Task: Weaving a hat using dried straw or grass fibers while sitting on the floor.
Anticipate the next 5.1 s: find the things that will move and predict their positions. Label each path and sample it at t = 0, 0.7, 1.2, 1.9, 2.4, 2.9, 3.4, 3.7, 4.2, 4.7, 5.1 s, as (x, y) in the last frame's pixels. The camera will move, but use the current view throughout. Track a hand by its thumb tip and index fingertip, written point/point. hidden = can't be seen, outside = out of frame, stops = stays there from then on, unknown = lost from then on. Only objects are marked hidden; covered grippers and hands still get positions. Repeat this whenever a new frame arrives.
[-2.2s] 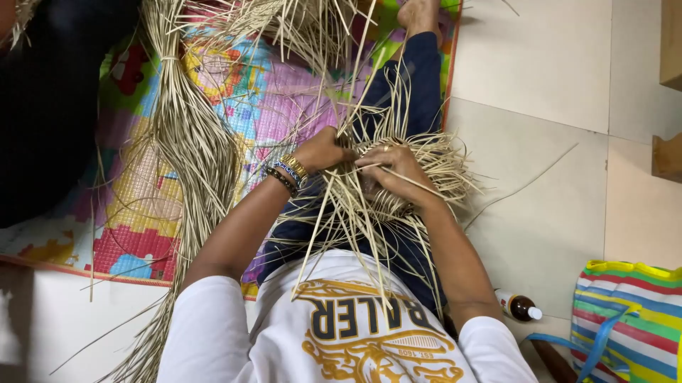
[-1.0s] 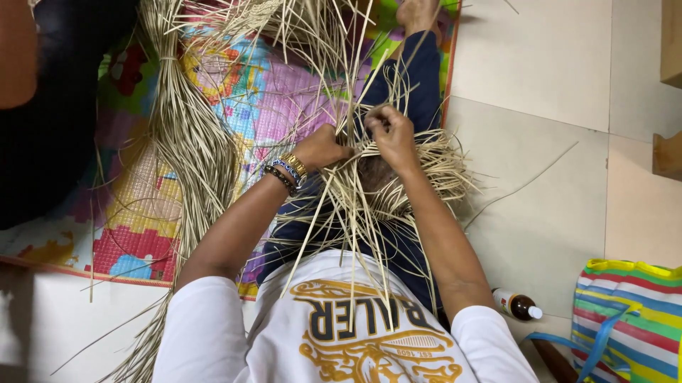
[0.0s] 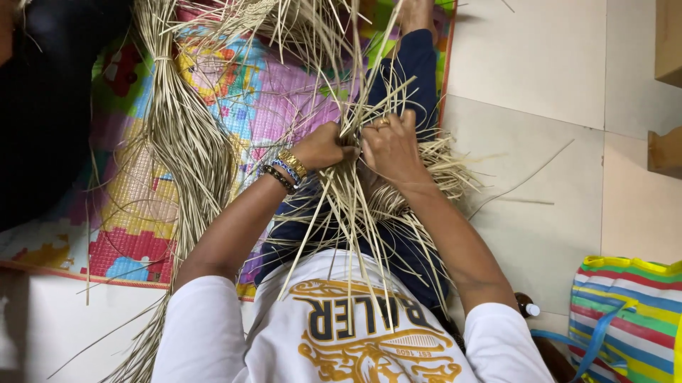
partly woven straw hat: (388, 172) (386, 179) (382, 186) (389, 173) (383, 170) (380, 172) (380, 175) (382, 176) (379, 180) (380, 176) (377, 174)
left hand: (356, 153)/(343, 151) (351, 157)/(344, 156) (342, 179)/(341, 179) (346, 177)/(346, 185) (339, 180)/(339, 171) (344, 182)/(336, 188) (330, 172)/(327, 176) (344, 174)/(318, 169) (308, 141)/(300, 150) (311, 202)/(312, 206) (309, 200)/(312, 202)
right hand: (367, 138)/(369, 137) (387, 169)/(412, 154) (414, 162)/(411, 160) (343, 246)/(309, 236) (360, 188)/(358, 172) (354, 182)/(346, 176) (294, 244)/(286, 236) (290, 252)/(286, 240) (293, 254)/(278, 241) (304, 256)/(287, 254) (354, 160)/(358, 149)

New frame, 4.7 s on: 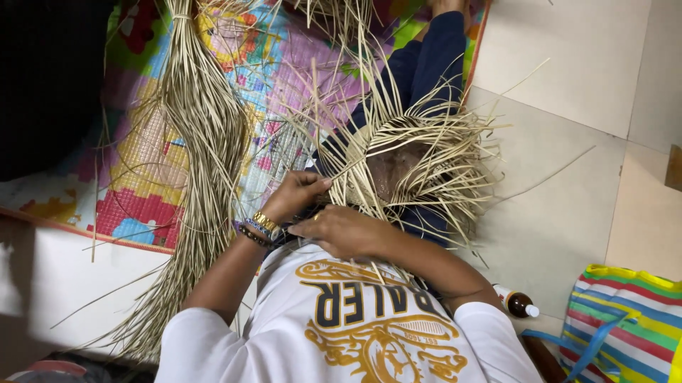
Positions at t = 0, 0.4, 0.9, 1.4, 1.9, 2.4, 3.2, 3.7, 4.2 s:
left hand: (327, 185)/(327, 189) (324, 183)/(327, 185) (326, 166)/(326, 173) (328, 171)/(320, 186) (325, 174)/(330, 178) (326, 172)/(330, 173) (326, 181)/(328, 186) (331, 174)/(333, 180) (330, 174)/(333, 175)
right hand: (316, 238)/(299, 234) (375, 146)/(381, 135) (409, 152)/(412, 136) (531, 145)/(552, 123) (378, 184)/(360, 154) (331, 171)/(333, 167) (324, 169)/(327, 166) (330, 166)/(340, 162) (337, 161)/(333, 163)

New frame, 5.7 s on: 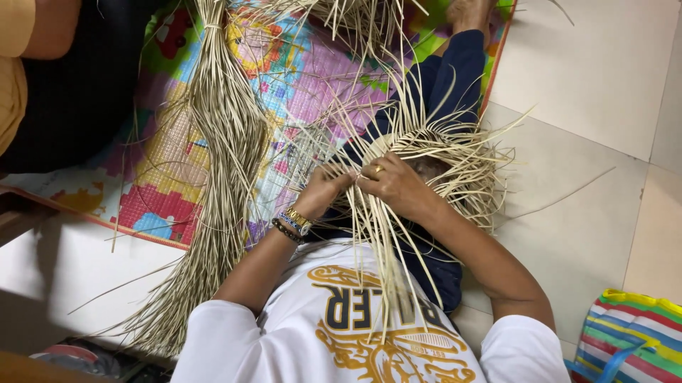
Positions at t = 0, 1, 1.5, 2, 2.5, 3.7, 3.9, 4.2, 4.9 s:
left hand: (352, 174)/(355, 180) (352, 172)/(357, 179) (364, 167)/(366, 170) (371, 169)/(355, 194) (364, 167)/(362, 172) (368, 164)/(368, 170) (371, 164)/(368, 168) (372, 169)/(370, 165) (377, 168)/(375, 158)
right hand: (361, 186)/(361, 183) (375, 177)/(365, 180) (363, 158)/(363, 164) (371, 167)/(370, 167) (383, 178)/(369, 171) (379, 173)/(382, 171) (380, 165)/(377, 162) (378, 157)/(380, 152) (379, 156)/(381, 148)

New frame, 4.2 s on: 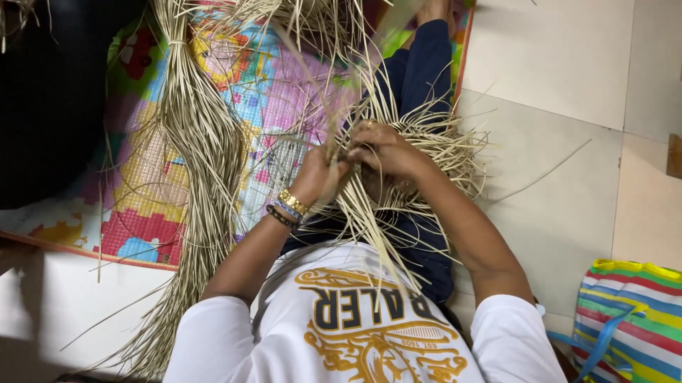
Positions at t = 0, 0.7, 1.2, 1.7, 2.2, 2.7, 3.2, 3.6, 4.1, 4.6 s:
left hand: (349, 168)/(346, 164) (353, 166)/(351, 156) (354, 167)/(349, 170) (350, 164)/(346, 159) (356, 164)/(351, 165) (359, 160)/(354, 163) (357, 161)/(356, 158) (361, 158)/(347, 163) (349, 159)/(343, 161) (332, 121)/(333, 119)
right hand: (353, 155)/(354, 150) (354, 154)/(355, 146) (355, 156)/(360, 155) (361, 156)/(363, 148) (371, 162)/(378, 157) (362, 93)/(367, 87) (366, 156)/(369, 150) (361, 175)/(359, 169) (309, 216)/(300, 211) (306, 248)/(286, 243)

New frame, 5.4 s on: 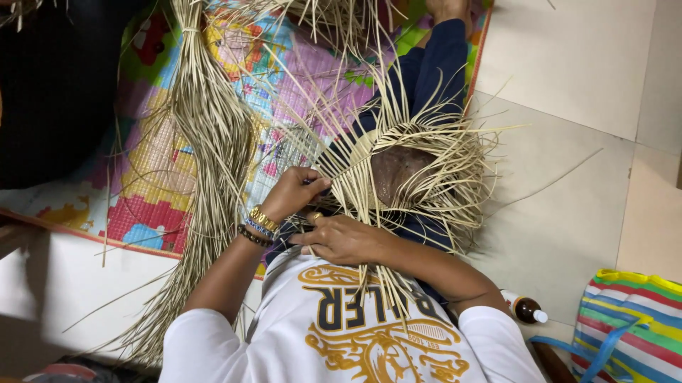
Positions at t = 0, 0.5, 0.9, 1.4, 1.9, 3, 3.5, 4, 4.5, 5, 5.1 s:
left hand: (327, 184)/(327, 190) (330, 179)/(333, 185) (330, 175)/(330, 180) (327, 178)/(325, 187) (328, 179)/(331, 185) (329, 183)/(332, 183) (324, 185)/(329, 184) (328, 176)/(333, 186) (333, 180)/(336, 176) (330, 177)/(336, 183) (334, 183)/(340, 182)
right hand: (305, 251)/(290, 241) (365, 150)/(363, 131) (457, 155)/(447, 146) (603, 158)/(648, 139) (338, 188)/(327, 177) (342, 161)/(344, 161) (332, 175)/(332, 170) (331, 174)/(340, 173) (337, 168)/(330, 171) (349, 179)/(338, 180) (347, 171)/(331, 169)

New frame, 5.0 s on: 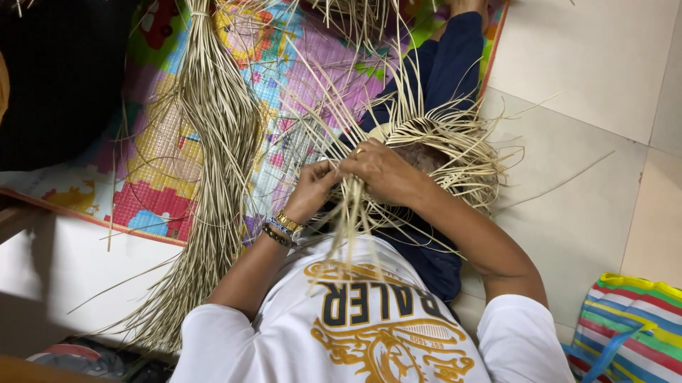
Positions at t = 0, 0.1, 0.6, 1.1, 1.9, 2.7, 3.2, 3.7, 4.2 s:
left hand: (338, 173)/(344, 179) (342, 179)/(348, 178) (341, 169)/(342, 175) (347, 173)/(347, 182) (343, 168)/(349, 180) (351, 169)/(357, 170) (353, 165)/(356, 164) (357, 164)/(360, 161) (363, 162)/(361, 164)
right hand: (357, 176)/(346, 176) (356, 167)/(339, 164) (376, 163)/(353, 175) (355, 161)/(343, 156) (358, 162)/(355, 166) (361, 154)/(357, 156) (359, 167)/(361, 164) (367, 159)/(365, 160) (369, 163)/(371, 166)

